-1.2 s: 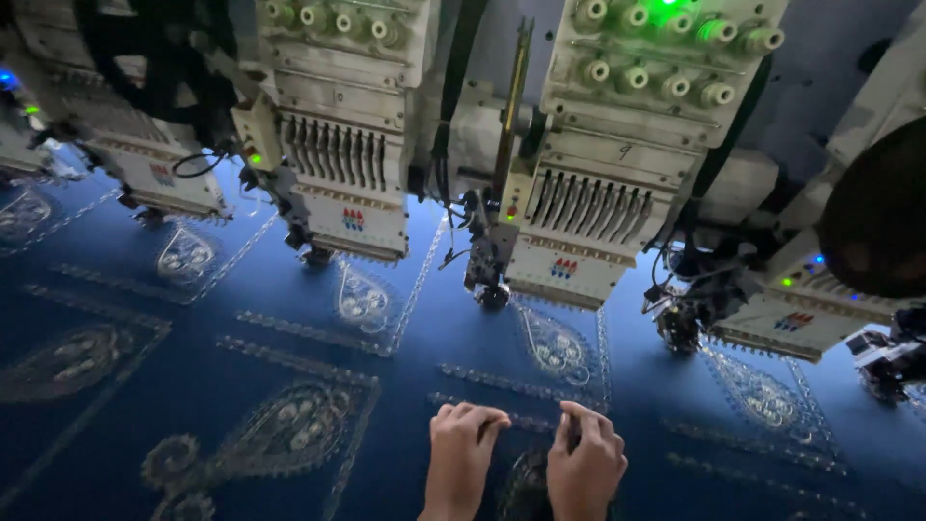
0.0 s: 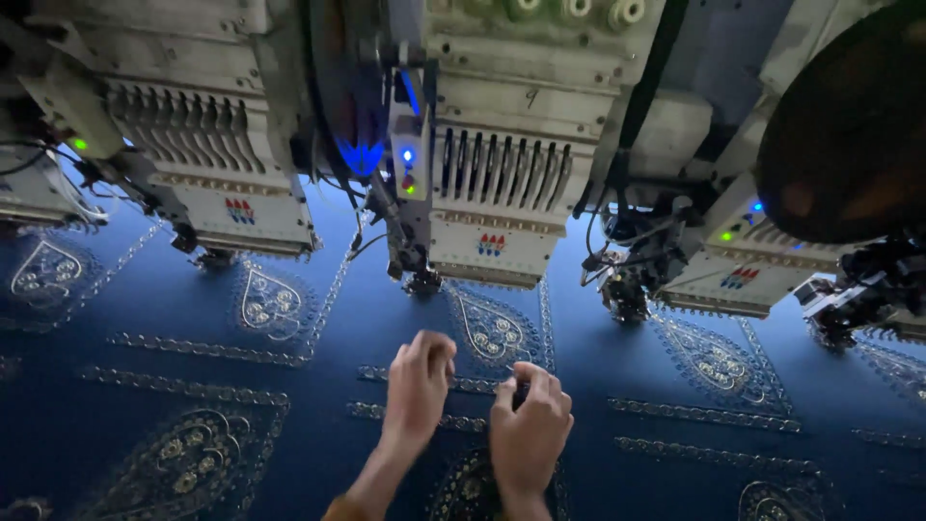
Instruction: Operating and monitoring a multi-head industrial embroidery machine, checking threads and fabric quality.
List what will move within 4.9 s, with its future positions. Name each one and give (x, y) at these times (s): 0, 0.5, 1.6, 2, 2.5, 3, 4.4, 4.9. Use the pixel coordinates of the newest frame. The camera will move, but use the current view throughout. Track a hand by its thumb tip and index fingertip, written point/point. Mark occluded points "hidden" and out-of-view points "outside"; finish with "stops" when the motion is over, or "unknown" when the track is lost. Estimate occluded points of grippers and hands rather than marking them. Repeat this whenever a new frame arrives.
small dark thread snips: (521, 392) hidden hidden (576, 411) (578, 413) (582, 414) (503, 415) (638, 466)
left hand: (444, 345)/(451, 358) (445, 363)/(448, 361) (439, 359)/(449, 363) (451, 363)/(455, 355) (506, 355)/(513, 347) (532, 355)/(516, 349) (468, 418)/(477, 416) (327, 410)/(326, 388)
right hand: (509, 383)/(513, 369) (523, 335)/(526, 340) (525, 309)/(523, 313) (550, 394)/(548, 391) (553, 400)/(549, 390) (559, 394)/(556, 395) (478, 404)/(480, 397) (614, 449)/(611, 441)

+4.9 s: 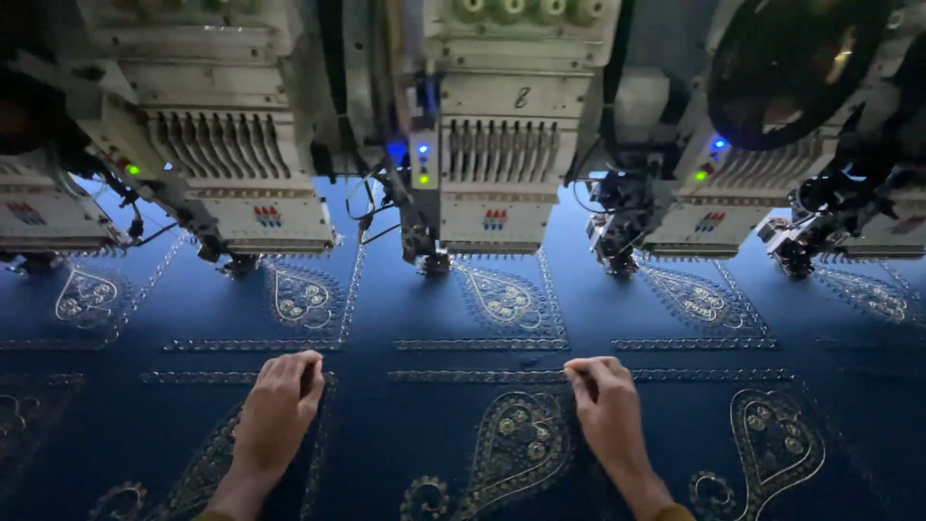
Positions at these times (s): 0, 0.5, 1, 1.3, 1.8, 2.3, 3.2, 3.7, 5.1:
small dark thread snips: (590, 385) (602, 379) (604, 377) (603, 378) (570, 358) (555, 339) (556, 333) (557, 333) (574, 323)
left hand: (323, 375)/(320, 357) (524, 366)/(533, 369) (526, 343)/(527, 355) (482, 312)/(481, 315) (468, 329)/(465, 319) (469, 301)/(464, 314) (498, 297)/(498, 299) (507, 295)/(505, 299) (526, 321)/(517, 314)
right hand: (570, 374)/(568, 369) (586, 368)/(582, 367) (587, 365)/(583, 363) (589, 364)/(582, 363) (550, 352)/(546, 346) (545, 336)/(537, 333) (542, 328)/(532, 327) (542, 329)/(534, 327) (558, 312)/(555, 312)

